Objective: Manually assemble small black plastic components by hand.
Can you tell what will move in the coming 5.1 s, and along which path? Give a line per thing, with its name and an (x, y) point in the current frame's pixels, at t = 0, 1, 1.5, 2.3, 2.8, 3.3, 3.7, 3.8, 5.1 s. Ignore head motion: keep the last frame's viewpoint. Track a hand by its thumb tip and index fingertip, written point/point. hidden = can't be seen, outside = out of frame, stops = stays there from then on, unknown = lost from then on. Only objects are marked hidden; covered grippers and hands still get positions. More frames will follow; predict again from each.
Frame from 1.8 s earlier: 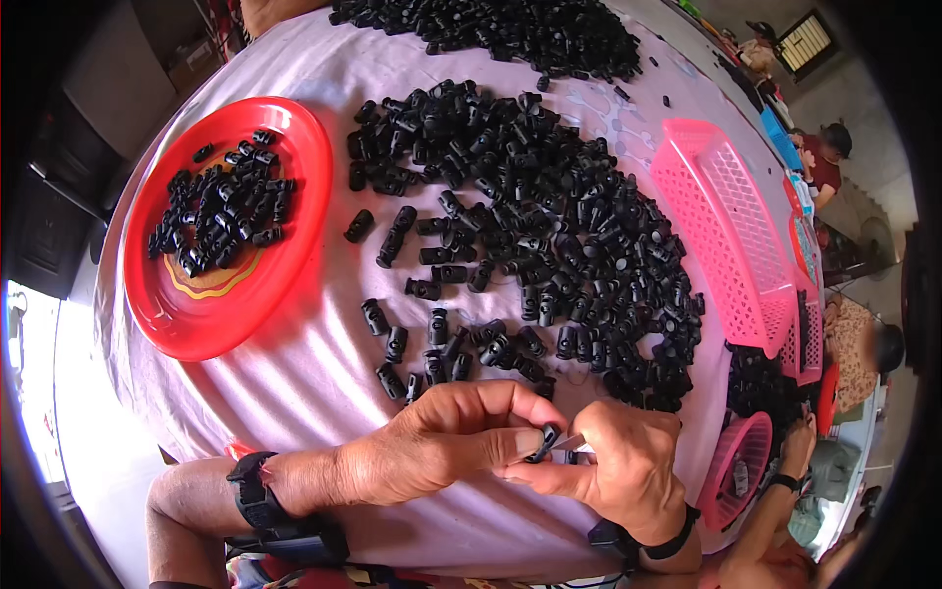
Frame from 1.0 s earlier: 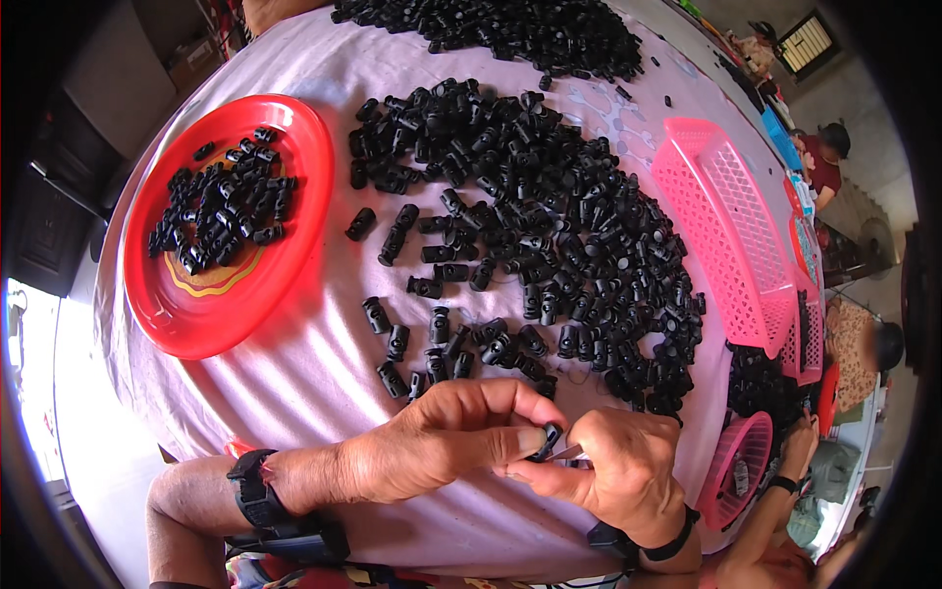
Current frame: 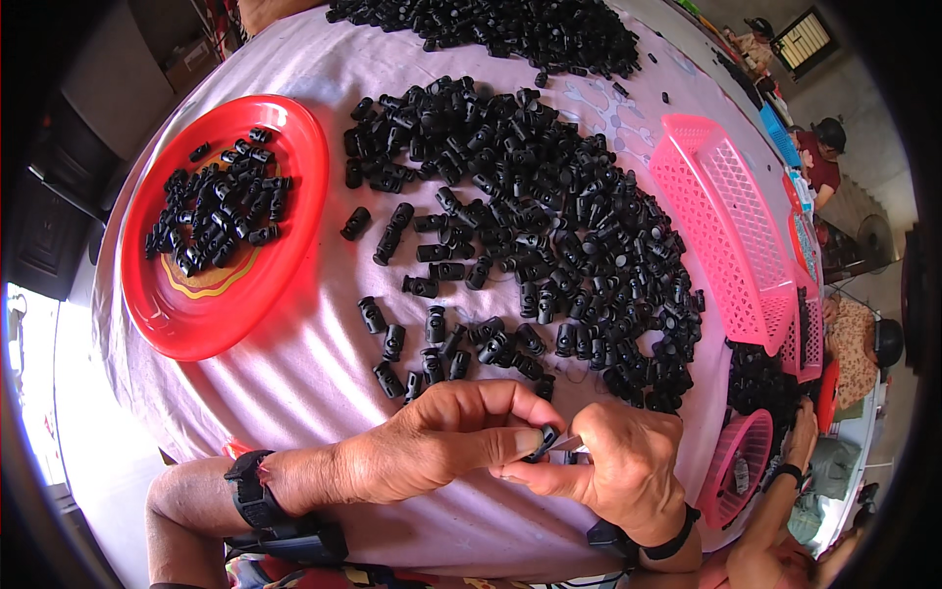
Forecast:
small metal blade with white handle: (568, 443) (566, 446) (569, 444) (611, 448) (600, 466) (547, 521) (585, 498) (572, 500) (559, 433)
left hand: (528, 442)/(555, 427) (525, 441)/(552, 431) (528, 443)/(555, 430) (521, 422)/(555, 405) (519, 412)/(553, 408) (528, 417)/(557, 420) (535, 430)/(563, 440) (528, 425)/(560, 430) (435, 446)/(461, 427)
right hand: (512, 466)/(592, 450) (502, 478)/(590, 453) (502, 479)/(593, 454) (552, 441)/(572, 422) (545, 449)/(561, 416) (541, 468)/(524, 460) (530, 471)/(554, 441) (528, 461)/(547, 441) (544, 426)/(560, 417)

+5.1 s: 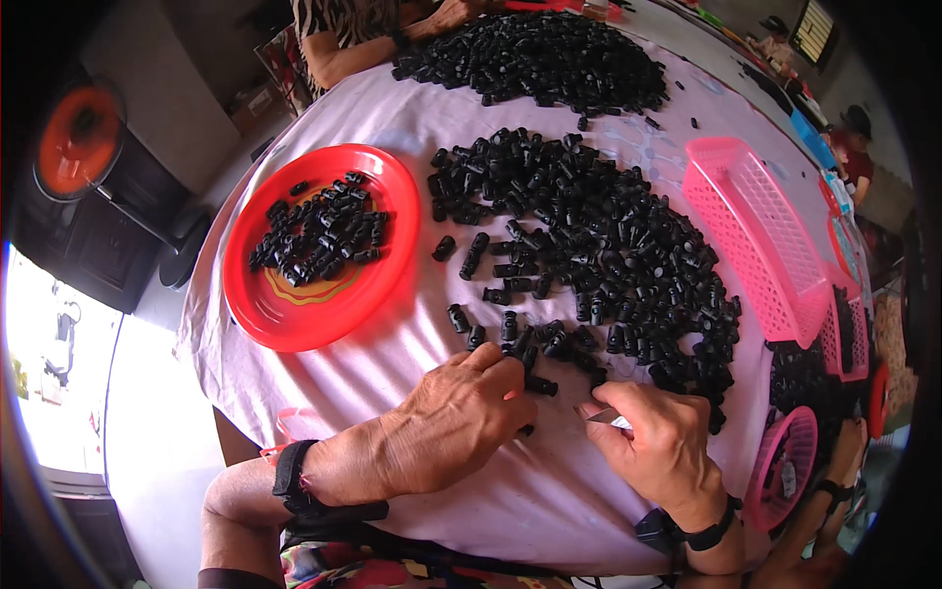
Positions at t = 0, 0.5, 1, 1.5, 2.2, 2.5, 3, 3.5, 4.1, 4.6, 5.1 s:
small metal blade with white handle: (609, 418) (631, 416) (634, 419) (631, 421) (627, 426) (628, 424) (619, 421) (618, 422) (614, 425) (629, 434) (637, 440)
black plastic cord lock: hidden (584, 385) (585, 403) (585, 406) (583, 407) (586, 413) (588, 419) (589, 419) (588, 421) (587, 402) (587, 417)
left hand: (504, 430)/(526, 413) (575, 389)/(588, 386) (572, 393)/(593, 390) (572, 383)/(592, 390) (570, 401)/(594, 395) (572, 406)/(596, 397) (574, 414)/(598, 405) (575, 414)/(599, 402) (576, 419)/(598, 409) (576, 404)/(596, 391) (573, 409)/(595, 404)
right hand: (597, 414)/(610, 401) (588, 423)/(604, 375) (585, 424)/(599, 372) (583, 427)/(598, 374) (577, 434)/(592, 375) (568, 441)/(613, 406) (563, 447)/(621, 419) (563, 449)/(623, 421) (558, 445)/(629, 435) (580, 427)/(608, 405) (598, 424)/(604, 406)

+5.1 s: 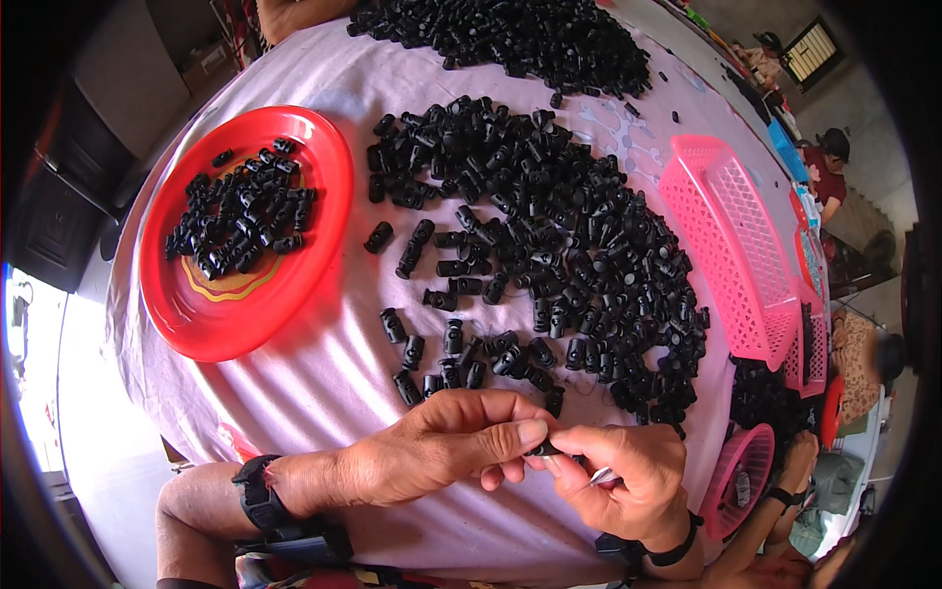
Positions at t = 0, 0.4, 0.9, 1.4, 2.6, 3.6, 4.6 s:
small metal blade with white handle: (601, 476) (601, 470) (587, 458) (581, 450) (578, 453) (567, 466) (587, 462)
right hand: (555, 455)/(564, 438) (543, 470)/(561, 418) (520, 477)/(574, 448) (515, 476)/(592, 460) (512, 482)/(596, 466) (510, 483)/(587, 469) (513, 481)/(581, 462)

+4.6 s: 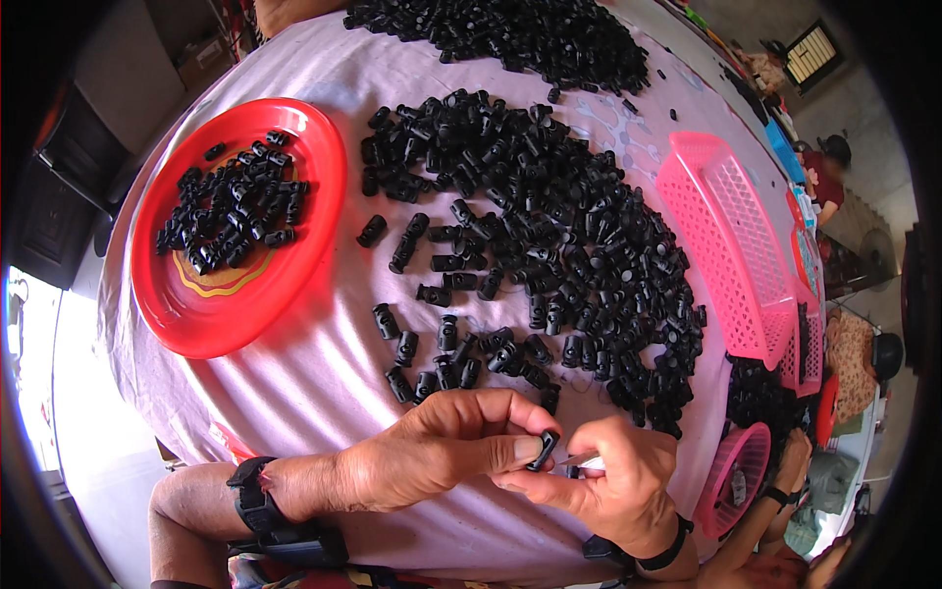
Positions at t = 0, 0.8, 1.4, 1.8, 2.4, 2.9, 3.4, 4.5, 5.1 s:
small metal blade with white handle: (584, 461) (595, 496) (576, 448) (585, 456) (615, 463) (537, 470) (519, 450) (594, 449) (584, 477)
black plastic cord lock: (542, 451) (541, 438) (543, 447) (544, 447) (561, 456) (284, 261) hidden hidden hidden
black plastic cord lock: (399, 384) (399, 384) (399, 384) (399, 384) (399, 384) (399, 384) hidden (531, 431) (538, 431)
left hand: (532, 446)/(554, 435) (527, 435)/(546, 426) (528, 448)/(554, 432) (529, 446)/(554, 429) (549, 463)/(563, 452) (271, 262)/(289, 243) (444, 438)/(465, 418) (522, 427)/(545, 404) (528, 427)/(548, 406)
right hand: (510, 480)/(578, 462) (521, 478)/(555, 453) (510, 476)/(589, 461) (512, 479)/(573, 446) (543, 476)/(570, 446) (511, 474)/(525, 449) (511, 462)/(518, 439) (530, 460)/(561, 407) (542, 454)/(555, 420)

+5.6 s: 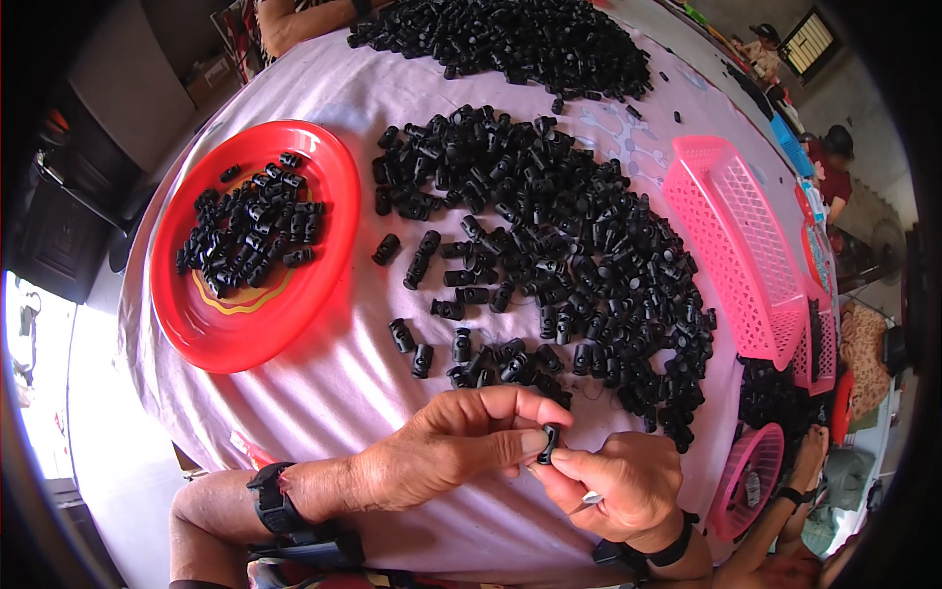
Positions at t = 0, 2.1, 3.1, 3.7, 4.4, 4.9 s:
small metal blade with white handle: (590, 499) (579, 453) (579, 454) (580, 454) (600, 477) (622, 440)
right hand: (544, 471)/(558, 453) (520, 476)/(593, 462) (520, 477)/(593, 463) (521, 479)/(590, 456) (543, 467)/(575, 440) (571, 439)/(580, 438)

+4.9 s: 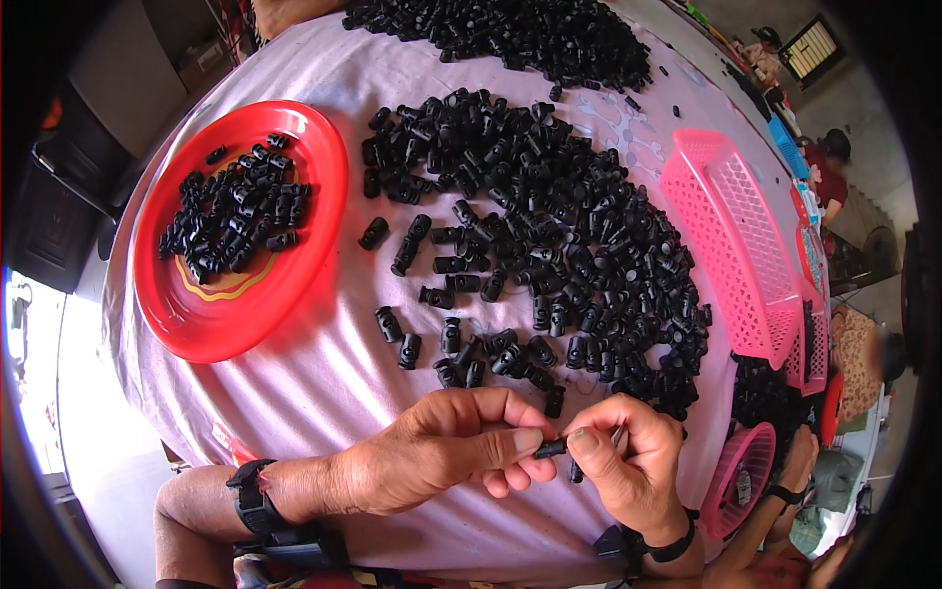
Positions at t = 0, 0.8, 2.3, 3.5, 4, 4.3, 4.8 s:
small metal blade with white handle: (617, 437) (601, 480) (620, 450) (583, 448) (595, 434) (607, 413) (630, 426)
black plastic cord lock: (575, 471) (575, 471) (575, 471) (575, 471) (575, 471) (606, 434) (605, 473)
left hand: (525, 438)/(546, 433) (526, 432)/(551, 412) (532, 451)/(550, 426) (207, 224)/(222, 188) (457, 417)/(476, 378) (442, 443)/(450, 422) (479, 472)/(484, 445)
right hand: (564, 436)/(572, 434) (535, 465)/(561, 432) (568, 447)/(567, 418) (576, 463)/(595, 449) (582, 457)/(603, 436) (594, 428)/(606, 404) (595, 447)/(595, 417)

